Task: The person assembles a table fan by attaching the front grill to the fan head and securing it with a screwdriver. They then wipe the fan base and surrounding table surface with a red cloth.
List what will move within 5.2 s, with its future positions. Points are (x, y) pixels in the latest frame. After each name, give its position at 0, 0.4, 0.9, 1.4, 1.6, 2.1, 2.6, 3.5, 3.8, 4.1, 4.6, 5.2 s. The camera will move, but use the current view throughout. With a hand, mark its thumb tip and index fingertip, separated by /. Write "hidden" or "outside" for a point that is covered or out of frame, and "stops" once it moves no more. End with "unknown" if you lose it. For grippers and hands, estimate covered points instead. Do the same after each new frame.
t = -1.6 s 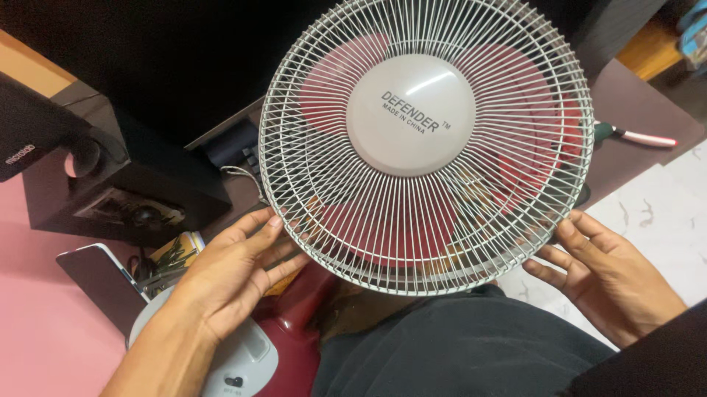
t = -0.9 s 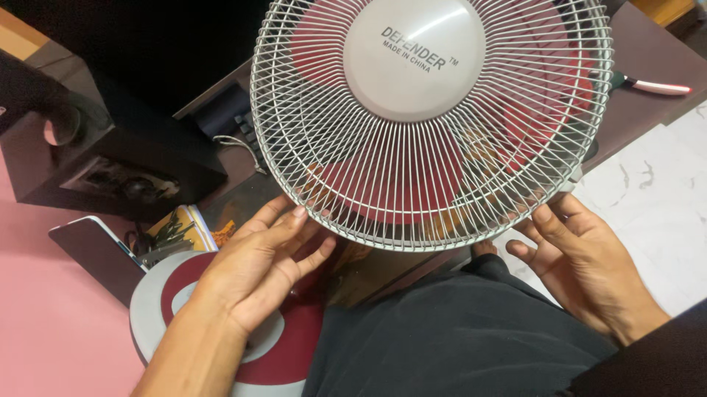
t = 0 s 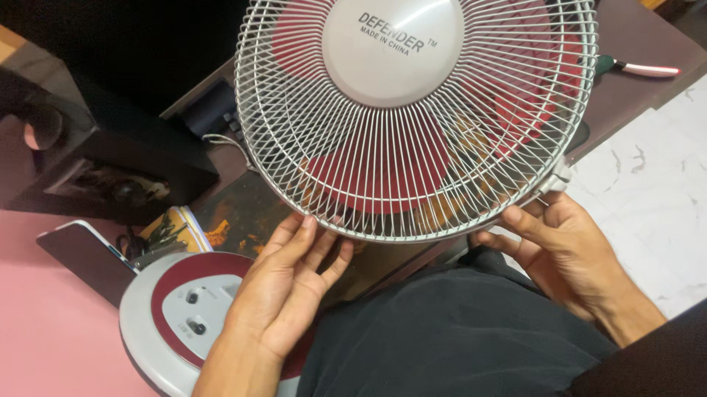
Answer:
red and white table fan with wire grill: (381, 112) (380, 117) (377, 121) (375, 116) (376, 116) (375, 111) (372, 113) (371, 112) (381, 113) (377, 106) (363, 94) (380, 102)
left hand: (308, 222)/(312, 209) (304, 223)/(305, 209) (302, 221)/(298, 205) (303, 221)/(294, 197) (305, 223)/(274, 187) (268, 179)/(280, 182) (273, 192)/(272, 172) (279, 196)/(274, 166) (285, 198)/(277, 172) (280, 192)/(276, 165) (275, 187)/(263, 151) (238, 124)/(257, 126)
right hand: (509, 208)/(501, 186) (512, 204)/(505, 180) (524, 194)/(515, 173) (570, 165)/(559, 150) (592, 138)/(575, 131) (593, 124)/(583, 112) (597, 91)/(583, 88) (595, 95)/(563, 63) (612, 69)/(578, 56) outside outside outside

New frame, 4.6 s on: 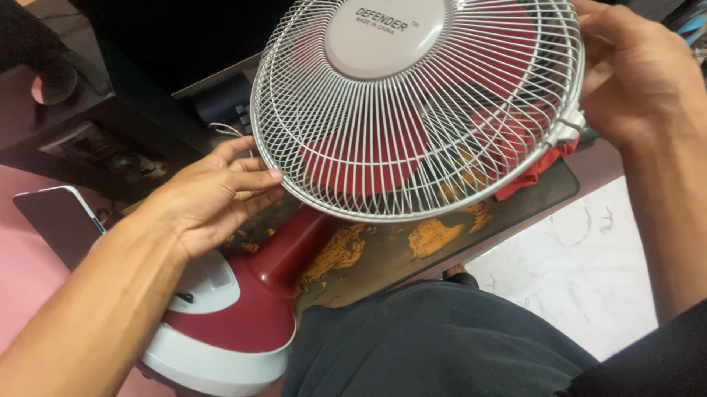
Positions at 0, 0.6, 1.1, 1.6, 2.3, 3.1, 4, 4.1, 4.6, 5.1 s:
red and white table fan with wire grill: (373, 101) (388, 112) (383, 118) (382, 119) (390, 121) (400, 130) (414, 146) stops
left hand: (275, 174)/(269, 141) (251, 109)/(268, 116) (242, 87)/(259, 91) (243, 84)/(261, 79) (250, 77)/(269, 69) outside/(322, 6) outside outside/(353, 2) outside outside
right hand: (582, 14)/outside (597, 21)/outside (584, 32)/(550, 7) (577, 43)/(556, 20) (583, 31)/(552, 44) outside/(524, 21) outside outside outside outside

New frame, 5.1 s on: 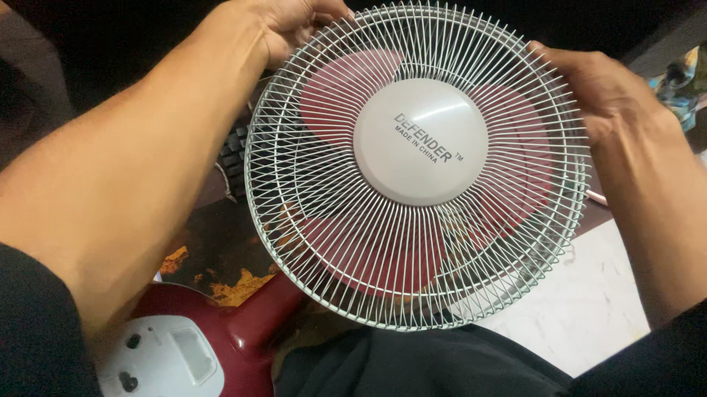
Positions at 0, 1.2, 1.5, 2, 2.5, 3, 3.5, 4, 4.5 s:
red and white table fan with wire grill: (398, 202) (393, 207) (392, 208) (394, 212) (387, 213) (383, 212) (380, 213) (380, 219) (376, 222)
left hand: (350, 16)/(348, 25) (354, 10)/(355, 24) (351, 17)/(352, 30) (354, 18)/(357, 30) (358, 17)/(359, 31) (356, 17)/(355, 33) stops
right hand: (541, 39)/(524, 54) (569, 115)/(548, 124) (578, 131)/(560, 141) (590, 172)/(566, 173) (584, 213)/(570, 215) (573, 231)/(556, 222) (563, 248)/(552, 228) (549, 269)/(539, 240) (547, 284)/(543, 264)

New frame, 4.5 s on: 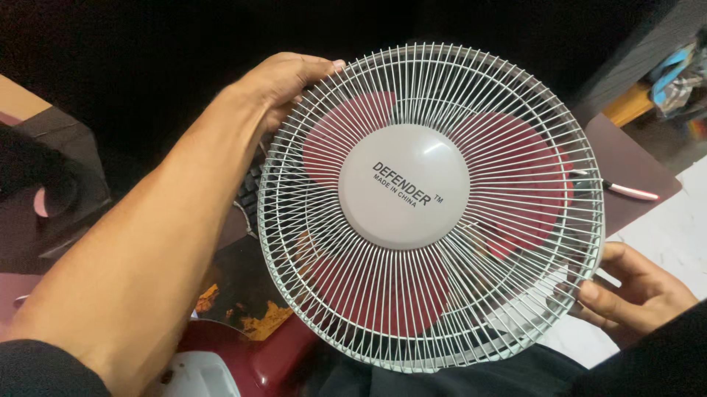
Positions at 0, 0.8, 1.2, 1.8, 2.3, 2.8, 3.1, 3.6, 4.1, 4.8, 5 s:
red and white table fan with wire grill: (389, 243) (383, 229) (392, 222) (389, 218) (387, 218) (382, 221) (389, 207) (390, 211) (395, 214) (394, 234) (393, 234)
left hand: (339, 65)/(343, 74) (322, 62)/(340, 80) (314, 97)/(329, 115) (547, 331)/(588, 281) (541, 327)/(578, 281) (555, 347)/(557, 258) (391, 224)/(369, 167) (278, 256)/(298, 246) (304, 295)/(314, 277) (343, 321)/(338, 292) (343, 320)/(336, 294)
right hand: (578, 284)/(573, 264) (571, 289)/(567, 263) (568, 284)/(552, 259) (568, 283)/(547, 263) (575, 290)/(554, 276) (562, 292)/(541, 298) (538, 301)/(518, 309) (501, 309)/(488, 308) (495, 309)/(481, 307) (487, 315)/(471, 292) (484, 312)/(469, 292)

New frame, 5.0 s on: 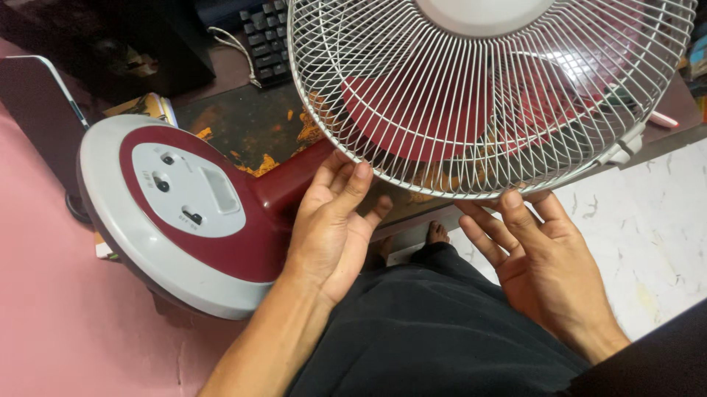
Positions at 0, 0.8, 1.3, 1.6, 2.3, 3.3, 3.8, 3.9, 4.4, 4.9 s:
red and white table fan with wire grill: (440, 88) (447, 85) (445, 84) (450, 85) (460, 86) (461, 60) (464, 68) (461, 77) (449, 71) (454, 75)
left hand: (362, 168)/(355, 149) (387, 171)/(376, 152) (389, 166)/(385, 153) (389, 165)/(391, 158) (406, 172)/(391, 163) (460, 116)/(289, 3) outside outside outside outside
right hand: (512, 195)/(496, 179) (500, 194)/(516, 164) (500, 190)/(517, 167) (504, 191)/(518, 175) (507, 191)/(513, 176) (594, 172)/(602, 147) (666, 149)/(653, 132) (666, 150)/(650, 134) (686, 138)/(648, 126) (648, 122)/(651, 91)

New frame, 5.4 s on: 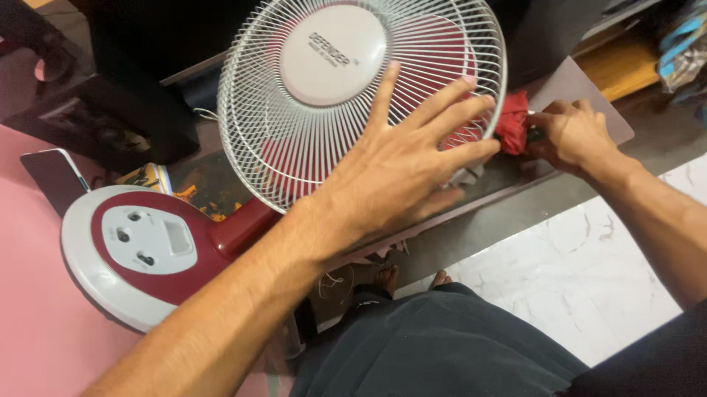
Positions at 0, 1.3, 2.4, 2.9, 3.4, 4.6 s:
red and white table fan with wire grill: (320, 132) (297, 158) hidden hidden (307, 170) (296, 171)
green-handled screwdriver: (535, 132) (446, 301) (380, 300) (364, 313) (366, 305) (364, 301)
left hand: (458, 195)/(492, 146) (434, 194)/(465, 183) unknown
right hand: (530, 153)/(529, 123) (429, 324)/(421, 300) (354, 317)/(379, 305) (363, 334)/(350, 309) (366, 327)/(343, 308) (363, 311)/(348, 299)

